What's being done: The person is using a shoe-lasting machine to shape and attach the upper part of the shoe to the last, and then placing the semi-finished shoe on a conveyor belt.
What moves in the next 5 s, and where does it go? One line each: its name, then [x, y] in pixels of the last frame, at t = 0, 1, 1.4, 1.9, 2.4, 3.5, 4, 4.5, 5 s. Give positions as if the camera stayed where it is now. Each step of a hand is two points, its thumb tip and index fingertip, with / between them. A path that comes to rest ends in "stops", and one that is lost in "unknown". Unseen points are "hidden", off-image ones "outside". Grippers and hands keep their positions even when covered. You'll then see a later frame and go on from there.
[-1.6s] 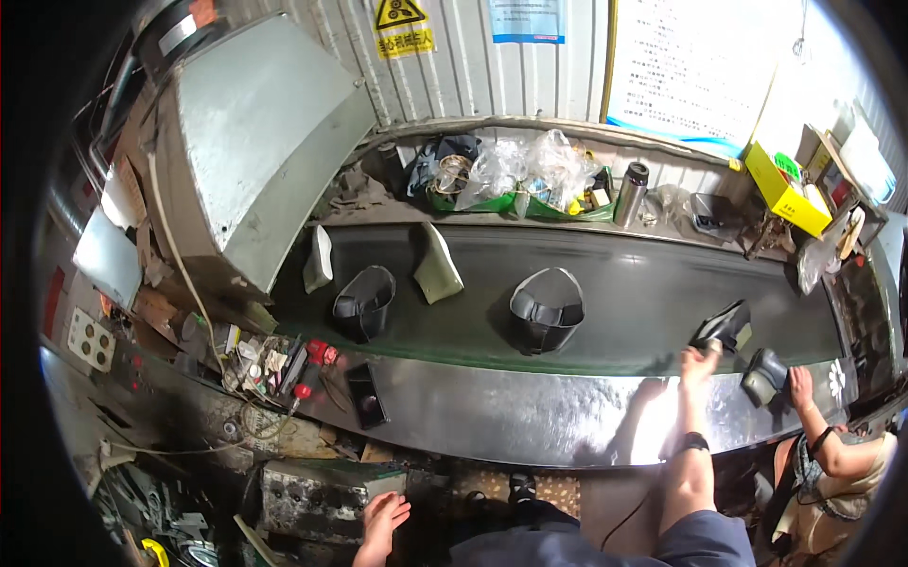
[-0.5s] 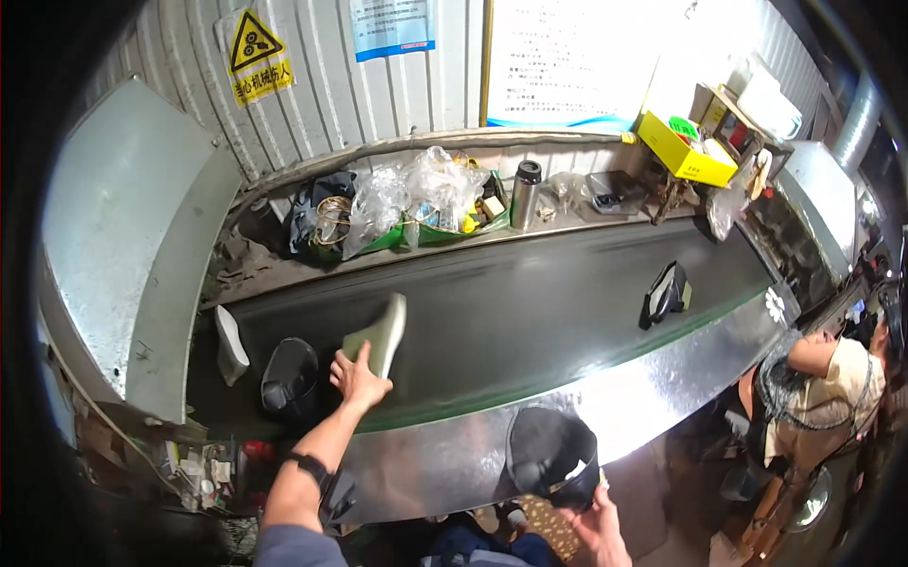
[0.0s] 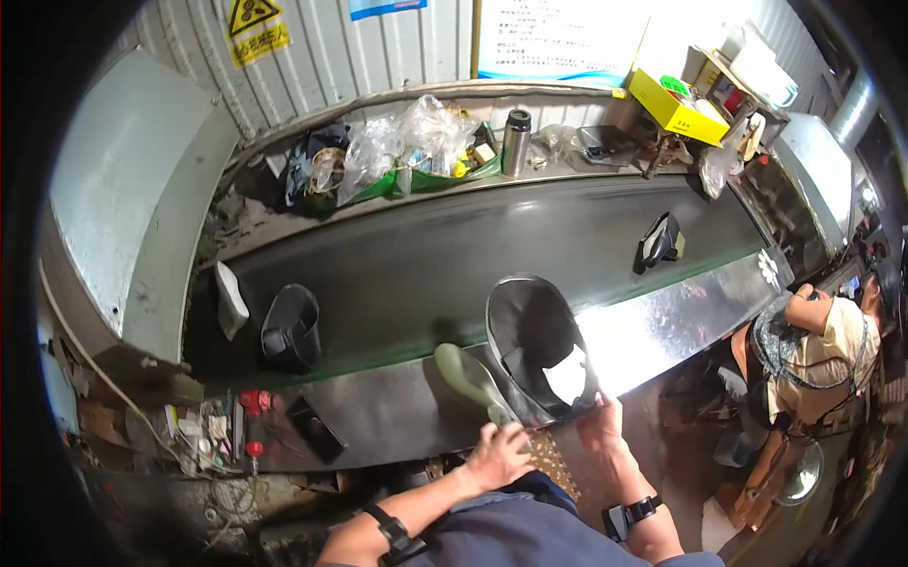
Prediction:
black leather shoe upper: [538, 349] [497, 415] [479, 428] outside outside outside outside stops
green shoe last: [471, 383] [526, 453] [516, 474] outside outside outside outside outside outside
left hand: [525, 459]/[525, 450] [487, 378]/[456, 379] [453, 387]/[434, 397] outside unknown
right hand: [600, 381]/[583, 374] [528, 476]/[538, 438] [537, 466]/[534, 416] outside outside outside outside outside [310, 557]/[297, 526]

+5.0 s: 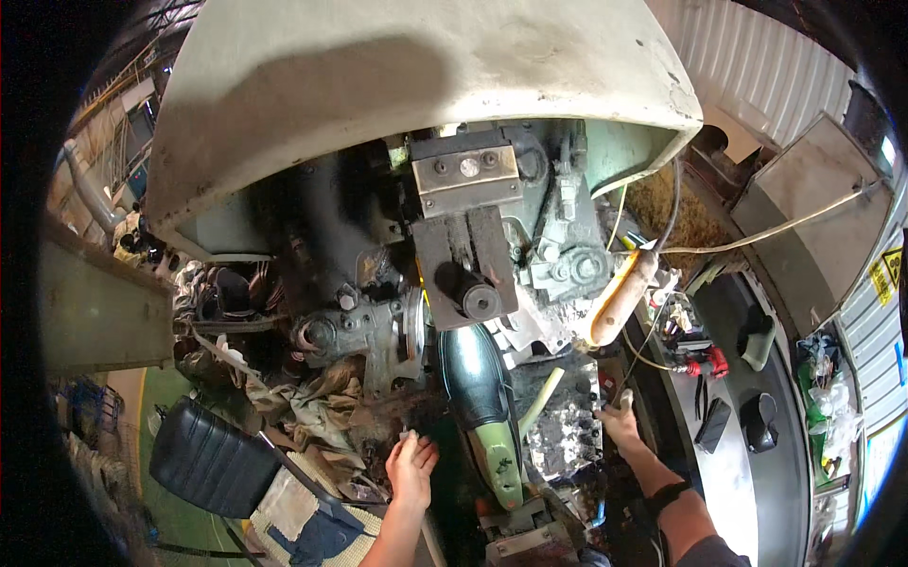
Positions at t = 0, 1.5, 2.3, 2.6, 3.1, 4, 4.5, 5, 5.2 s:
black leather shoe upper: [474, 377] [466, 352] [459, 376] [462, 372] [465, 375] [481, 383] stops
green shoe last: [498, 458] [492, 440] [462, 428] [465, 429] [470, 434] [495, 438] [500, 453] stops
left hand: [414, 432]/[418, 434] [439, 397]/[475, 385] [486, 445]/[431, 397] [489, 445]/[432, 398] [490, 446]/[435, 401] [518, 445]/[456, 405] [462, 435]/[445, 416] [450, 408]/[447, 409] [441, 408]/[434, 415]
right hand: [594, 415]/[612, 397] [515, 378]/[486, 376] [541, 446]/[537, 434] [543, 445]/[538, 434] [547, 446]/[542, 437] [563, 443]/[560, 431] [571, 440]/[569, 427] [569, 438]/[569, 423] [511, 472]/[548, 412]

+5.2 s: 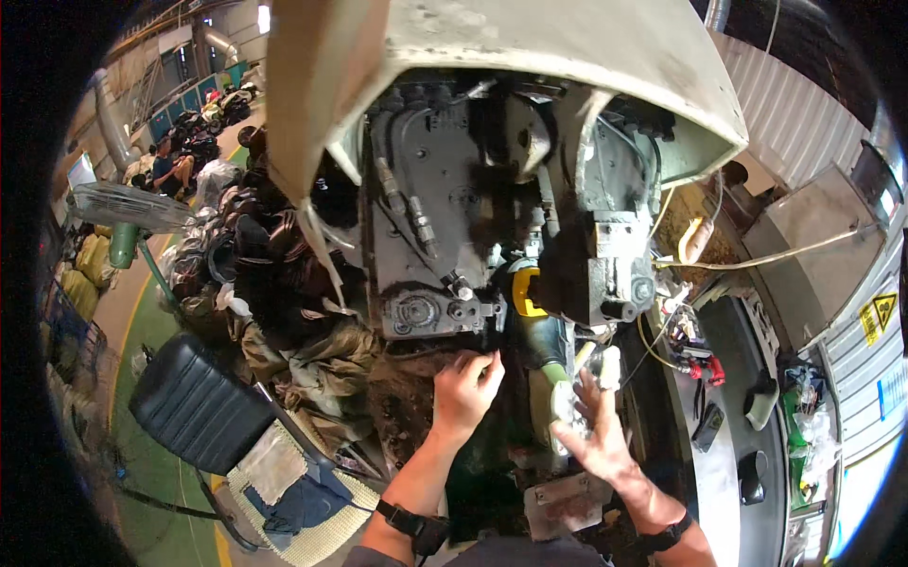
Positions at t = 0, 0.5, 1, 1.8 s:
black leather shoe upper: [542, 337] [556, 331] [579, 453] outside
green shoe last: [552, 400] [563, 387] [619, 540] outside
left hand: [491, 360]/[485, 366] [523, 418]/[516, 417] [581, 460]/[559, 395] [696, 520]/[700, 505]
right hand: [552, 427]/[589, 374] [547, 420]/[581, 363] [597, 532]/[616, 479] outside

